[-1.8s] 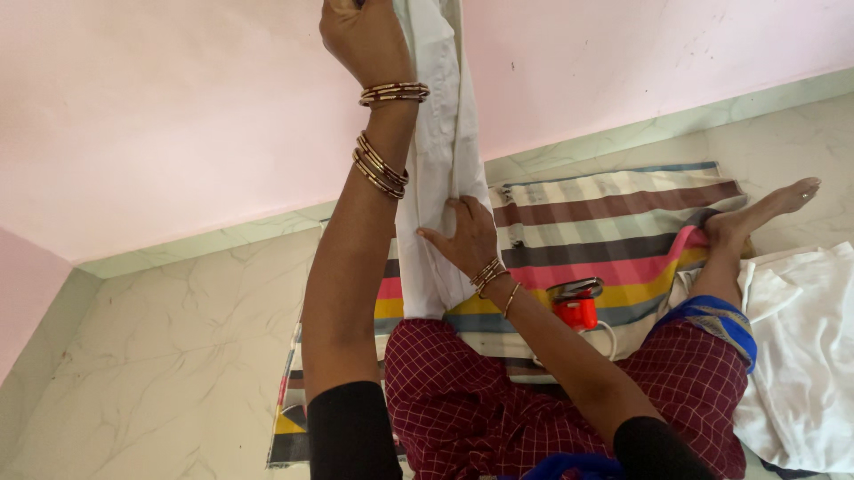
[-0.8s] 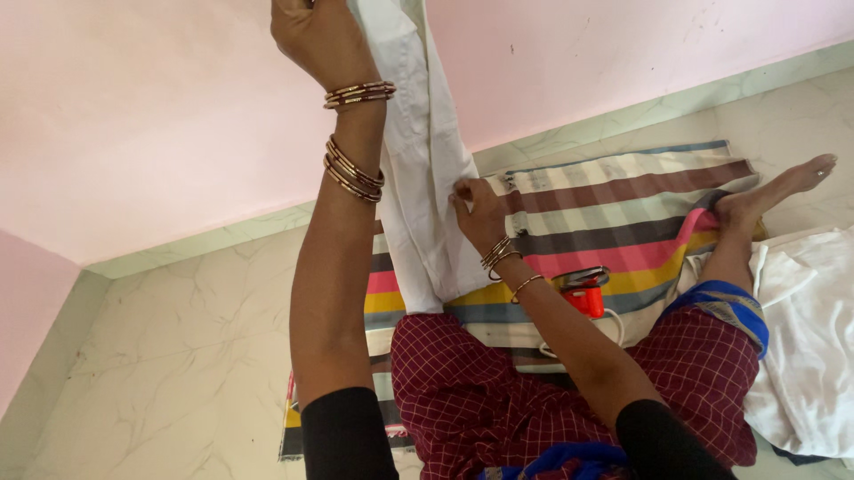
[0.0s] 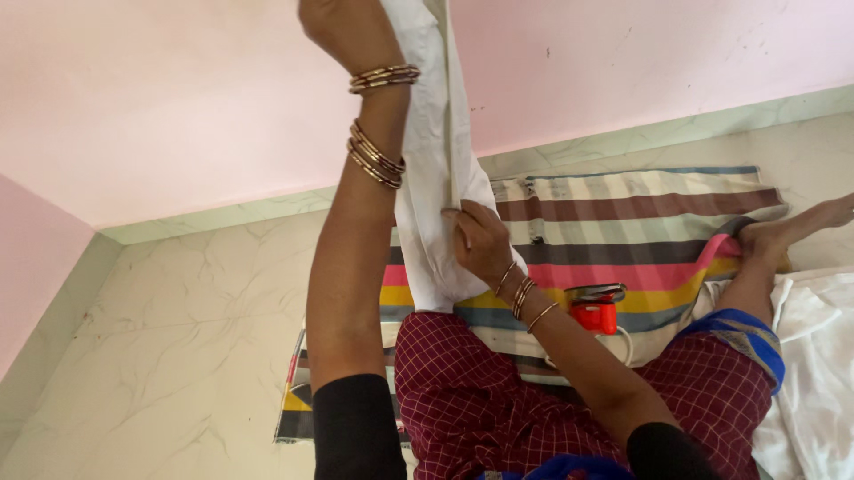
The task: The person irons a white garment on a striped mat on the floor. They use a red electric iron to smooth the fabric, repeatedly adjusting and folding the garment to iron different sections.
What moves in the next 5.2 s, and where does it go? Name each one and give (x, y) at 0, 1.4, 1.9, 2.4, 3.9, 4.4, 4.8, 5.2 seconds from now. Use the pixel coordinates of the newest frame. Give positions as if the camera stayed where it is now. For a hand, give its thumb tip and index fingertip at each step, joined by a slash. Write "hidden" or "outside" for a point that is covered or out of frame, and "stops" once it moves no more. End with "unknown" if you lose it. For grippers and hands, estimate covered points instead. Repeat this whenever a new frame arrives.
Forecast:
white long-sleeved shirt: (438, 160) (426, 167) (418, 159) (420, 150) (375, 78) (380, 92) (340, 144) (447, 260)
right hand: (457, 220)/(453, 210) (394, 239)/(417, 208) (428, 195)/(427, 187) (455, 170)/(456, 157) (682, 12)/outside (636, 29)/(626, 17) unknown

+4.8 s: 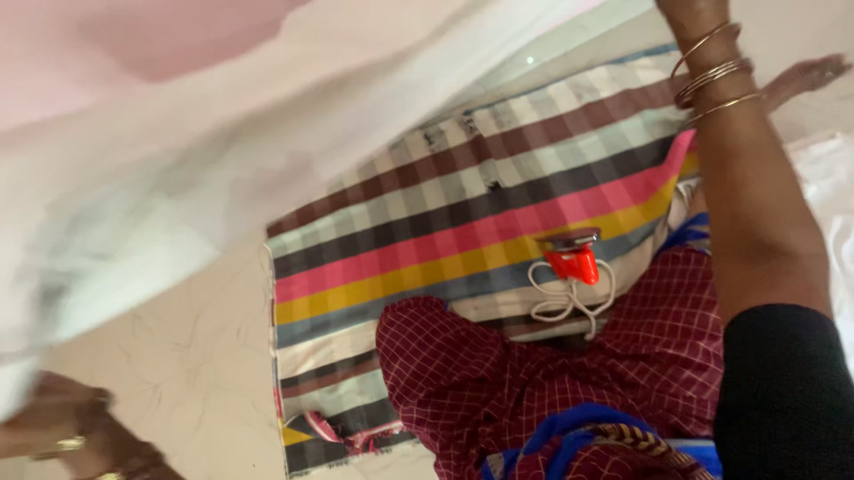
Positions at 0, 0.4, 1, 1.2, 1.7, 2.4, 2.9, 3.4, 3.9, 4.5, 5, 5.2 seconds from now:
white long-sleeved shirt: (227, 147) (401, 225) (401, 214) (400, 220) (396, 221) (402, 228) (402, 223) (406, 219) (403, 228) (411, 226) (411, 222) (406, 214)
red electric iron: (571, 257) (571, 257) (590, 232) (588, 224) (608, 252) (596, 257) (606, 256) (632, 250) (664, 222) (683, 211) (677, 201) (654, 201)
left hand: (98, 337)/(67, 320) (339, 360)/(345, 345) (421, 285)/(417, 281) (420, 290)/(419, 289) (427, 285)/(420, 279) (434, 300)/(423, 289) (454, 285)/(445, 282) (529, 209)/(524, 206) (551, 195)/(544, 191) (587, 167)/(579, 159) (605, 152)/(602, 146) (531, 191)/(530, 182)

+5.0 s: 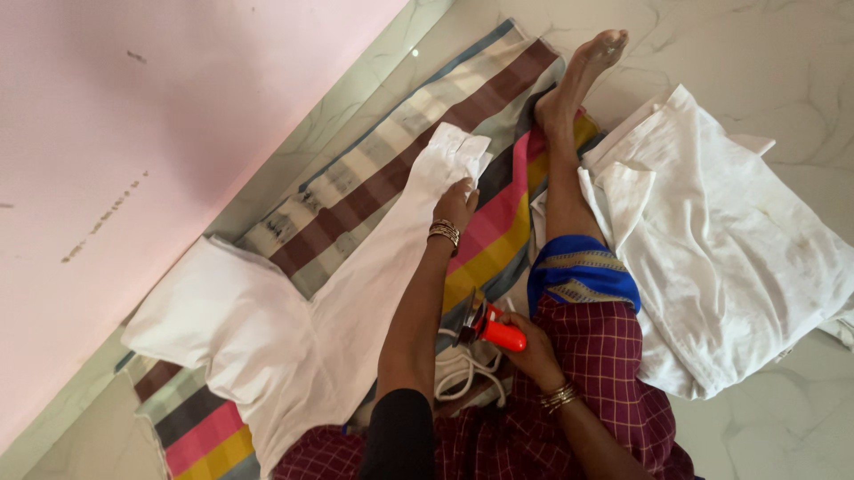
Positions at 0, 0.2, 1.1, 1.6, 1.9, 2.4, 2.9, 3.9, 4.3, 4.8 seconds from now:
red electric iron: (492, 328) (486, 315) (387, 365) (330, 345) (335, 372) (418, 282) (427, 251) (440, 168) (449, 164) (395, 247)
left hand: (472, 194)/(468, 186) (408, 263)/(405, 252) (365, 383)/(321, 352) (372, 381)/(323, 352) (375, 375)/(324, 345) (359, 352)/(323, 342) (357, 347)/(333, 330) (358, 347)/(335, 331) (358, 348)/(333, 332) (351, 351)/(325, 335)
right hand: (493, 341)/(500, 322) (487, 331)/(494, 315) (389, 363)/(387, 328) (326, 343)/(318, 315) (337, 368)/(325, 340) (411, 275)/(417, 245) (417, 250)/(425, 223) (440, 161)/(447, 133) (444, 150)/(456, 120) (395, 243)/(388, 214)

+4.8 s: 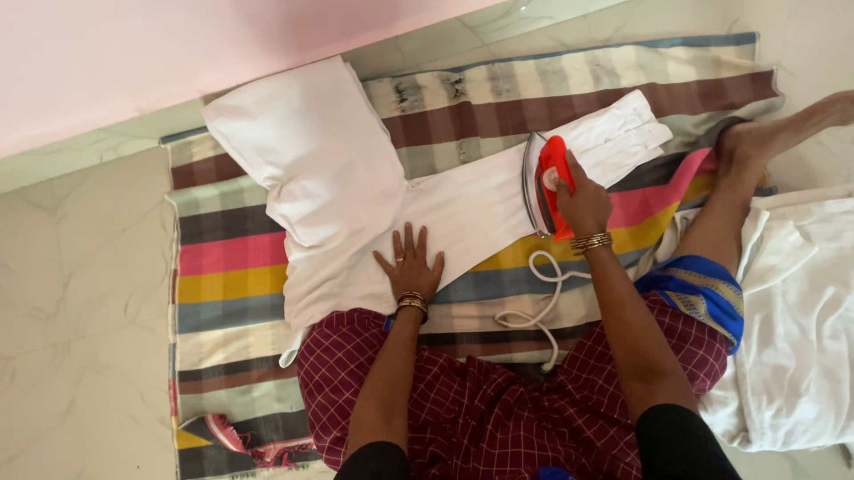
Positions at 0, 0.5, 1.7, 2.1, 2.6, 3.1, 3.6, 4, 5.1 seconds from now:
red electric iron: (550, 187) (455, 232) (550, 271) (607, 268) (622, 268) (638, 196) (635, 177) (596, 174) (587, 253)
left hand: (440, 255)/(423, 229) (440, 255)/(424, 230) (442, 267)/(431, 241) (463, 280)/(443, 248) (472, 272)/(461, 243) (465, 275)/(455, 247) (460, 273)/(451, 246) (465, 276)/(454, 246) (457, 269)/(457, 244)
right hand: (554, 183)/(565, 154) (478, 224)/(476, 194) (550, 252)/(556, 225) (576, 248)/(588, 222) (576, 248)/(589, 222) (596, 188)/(611, 166) (577, 171)/(596, 144) (557, 174)/(565, 152) (586, 236)/(611, 216)

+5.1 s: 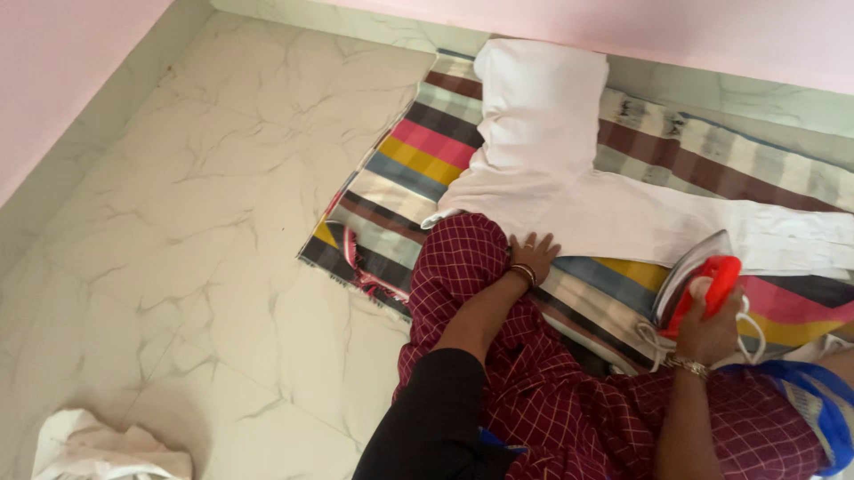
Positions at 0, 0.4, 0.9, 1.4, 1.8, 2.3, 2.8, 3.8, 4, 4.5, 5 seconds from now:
white long-sleeved shirt: (560, 180) (560, 180) (560, 180) (566, 191) (599, 169) (717, 122) (746, 126) (710, 118) (694, 150) (741, 181) outside
red electric iron: (697, 284) (702, 328) (722, 370) (736, 363) (767, 379) stops
left hand: (546, 262)/(558, 242) (536, 242)/(542, 227) (523, 244)/(526, 237) (531, 221)/(531, 222) (590, 109)/(593, 98) outside outside outside (523, 77)/(536, 52) (603, 72)/(607, 62) outside
right hand: (696, 292)/(737, 286) (664, 342)/(700, 341) (661, 361)/(675, 366) (673, 354)/(692, 359) (710, 384)/(773, 399) (638, 257)/(768, 238) outside outside outside outside outside

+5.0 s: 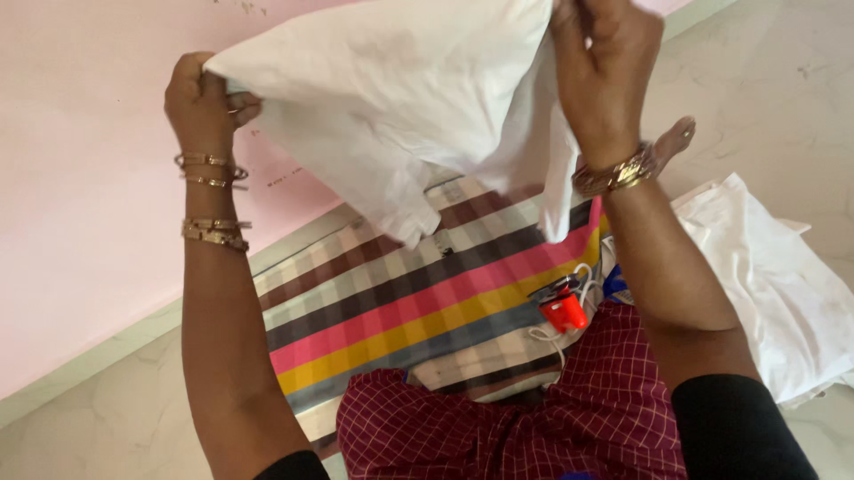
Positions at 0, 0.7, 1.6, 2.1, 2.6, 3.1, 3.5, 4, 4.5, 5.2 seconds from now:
white long-sleeved shirt: (407, 107) (420, 234) (408, 244) (409, 247) (407, 237) (400, 227) (411, 225) (401, 231) (404, 241) (399, 234)
red electric iron: (562, 305) (562, 305) (547, 295) (501, 283) (403, 322) (337, 336) (339, 325) (434, 261) (450, 278) (430, 280)
left hand: (219, 75)/(230, 74) (340, 353)/(342, 359) (322, 393)/(320, 390) (339, 377)/(348, 380) (345, 386)/(350, 393) (347, 388)/(350, 396) (346, 384)/(347, 393) (344, 379)/(344, 388) (326, 386)/(323, 397) (419, 335)/(385, 304)
right hand: (564, 20)/(565, 32) (465, 390)/(455, 382) (548, 296)/(552, 283) (515, 272)/(524, 256) (421, 301)/(414, 273) (362, 326)/(353, 306) (368, 311)/(357, 292) (445, 250)/(445, 229) (454, 269)/(456, 248) (440, 278)/(439, 256)

